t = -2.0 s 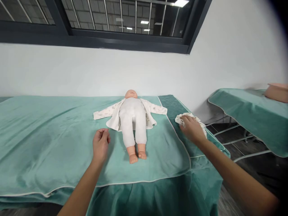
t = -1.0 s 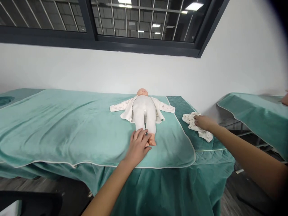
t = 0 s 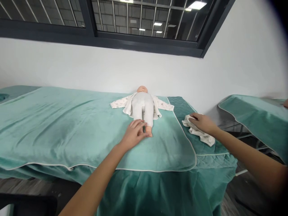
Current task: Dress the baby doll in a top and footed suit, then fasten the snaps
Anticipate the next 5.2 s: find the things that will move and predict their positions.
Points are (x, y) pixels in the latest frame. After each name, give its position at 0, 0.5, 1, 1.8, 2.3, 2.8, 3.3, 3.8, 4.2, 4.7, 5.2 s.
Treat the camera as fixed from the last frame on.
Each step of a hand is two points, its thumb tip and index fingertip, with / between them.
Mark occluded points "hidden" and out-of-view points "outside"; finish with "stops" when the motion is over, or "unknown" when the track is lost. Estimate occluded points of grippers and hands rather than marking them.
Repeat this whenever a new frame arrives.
white patterned baby pants: (198, 130) (176, 149) (152, 195) (143, 153) (142, 141) (142, 143) (142, 131) (144, 119) (137, 113) (133, 108) (139, 109)
left hand: (148, 133)/(148, 124) (152, 105)/(139, 107) (152, 115)/(151, 117) (148, 144)/(149, 139) (147, 125)/(145, 127) (149, 128)/(148, 130) (150, 122)/(151, 119) (147, 110)/(149, 105) (140, 110)/(141, 105) (139, 110)/(140, 104) (144, 114)/(144, 107)
right hand: (189, 118)/(189, 120) (165, 105)/(163, 106) (156, 128)/(153, 129) (153, 125)/(145, 125) (153, 132)/(149, 128) (153, 129)/(151, 127) (157, 122)/(154, 120) (158, 113)/(159, 114) (153, 116)/(152, 110) (141, 106)/(145, 107) (144, 102)/(146, 106)

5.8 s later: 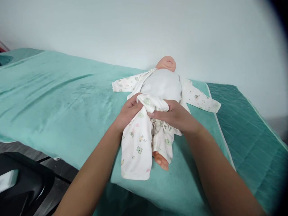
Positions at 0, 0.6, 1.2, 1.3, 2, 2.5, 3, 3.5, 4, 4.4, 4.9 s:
white patterned baby pants: (146, 132) (149, 130) (153, 126) (153, 126) (156, 123) (150, 142) (150, 154) (149, 151) (150, 144) (147, 146) (148, 140)
left hand: (146, 100)/(148, 100) (150, 106)/(147, 101) (155, 115)/(156, 99) (151, 106)/(152, 97) (157, 120)/(154, 107) (148, 141)/(152, 136) (144, 170)/(141, 162) (142, 162)/(144, 151) (140, 162)/(140, 139) (130, 129)/(129, 124) (128, 129)/(123, 127)
right hand: (150, 114)/(152, 114) (154, 111)/(151, 107) (156, 100)/(152, 99) (153, 104)/(150, 102) (156, 101)/(152, 99) (153, 122)/(151, 122) (156, 133)/(152, 130) (154, 132)/(151, 129) (155, 132)/(157, 133) (152, 138)/(154, 133) (153, 127)/(158, 126)

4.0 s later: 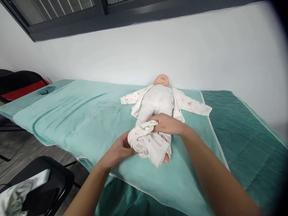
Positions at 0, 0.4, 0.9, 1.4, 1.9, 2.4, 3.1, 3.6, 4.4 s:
white patterned baby pants: (149, 142) (147, 143) (148, 139) (150, 132) (150, 133) (150, 132) (153, 125) (153, 129) (156, 131)
left hand: (139, 150)/(140, 135) (133, 130)/(133, 126) (132, 129)/(129, 129) (135, 126)/(133, 121) (135, 112)/(135, 110) (145, 107)/(144, 109) (144, 94)/(142, 96) (141, 97)/(141, 101) (138, 96)/(138, 97)
right hand: (149, 129)/(152, 131) (147, 133)/(150, 131) (149, 127)/(153, 126) (149, 121)/(151, 122) (152, 114)/(150, 118) (151, 112)/(154, 113) (170, 97)/(172, 102) (171, 98)/(172, 103) (174, 101)/(175, 105)

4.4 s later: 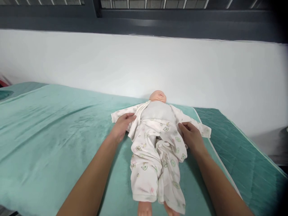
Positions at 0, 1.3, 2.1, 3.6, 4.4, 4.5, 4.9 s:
white patterned baby pants: (158, 159) (158, 159) (159, 158) (164, 157) (161, 160) (161, 161) (161, 163)
white long-sleeved baby top: (135, 115) (130, 119) (127, 116) stops
left hand: (137, 116)/(136, 116) (116, 121)/(120, 115) (142, 127)/(142, 127) (147, 127)/(149, 121) (140, 121)/(142, 119) (143, 120)/(144, 119) (151, 130)/(151, 125)
right hand: (178, 124)/(179, 128) (199, 131)/(200, 129) (177, 131)/(177, 133) (174, 132)/(174, 124) (177, 127)/(178, 126) (176, 129)/(177, 127) (173, 133)/(175, 130)

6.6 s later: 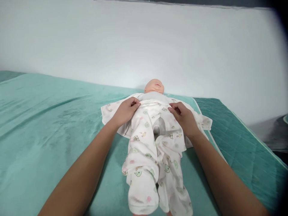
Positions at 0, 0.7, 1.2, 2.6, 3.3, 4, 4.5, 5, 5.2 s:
white patterned baby pants: (155, 153) (154, 148) (153, 143) (153, 150) (155, 152) (150, 151) (152, 151) stops
left hand: (140, 103)/(140, 107) (140, 101)/(139, 105) (135, 118)/(136, 114) (135, 121)/(142, 117) (145, 115)/(147, 109) unknown
right hand: (170, 108)/(172, 111) (170, 104)/(172, 107) (172, 116)/(175, 122) (171, 121)/(168, 120) (172, 115)/(167, 110) (168, 119)/(164, 112) (169, 117)/(166, 110) (171, 114)/(168, 110) (172, 115)/(168, 110)

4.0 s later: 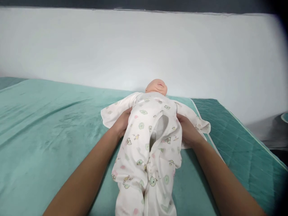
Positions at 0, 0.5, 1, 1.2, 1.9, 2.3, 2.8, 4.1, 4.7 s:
white patterned baby pants: (149, 153) (151, 153) (154, 152) (153, 152) (152, 153) (151, 150) (151, 146) (152, 164) (154, 169)
right hand: (166, 121)/(162, 114) (167, 120)/(164, 113) (169, 117)/(166, 112) (169, 117)/(166, 113) (174, 113)/(172, 111) (168, 103)/(167, 104) (162, 102)/(166, 105) outside outside

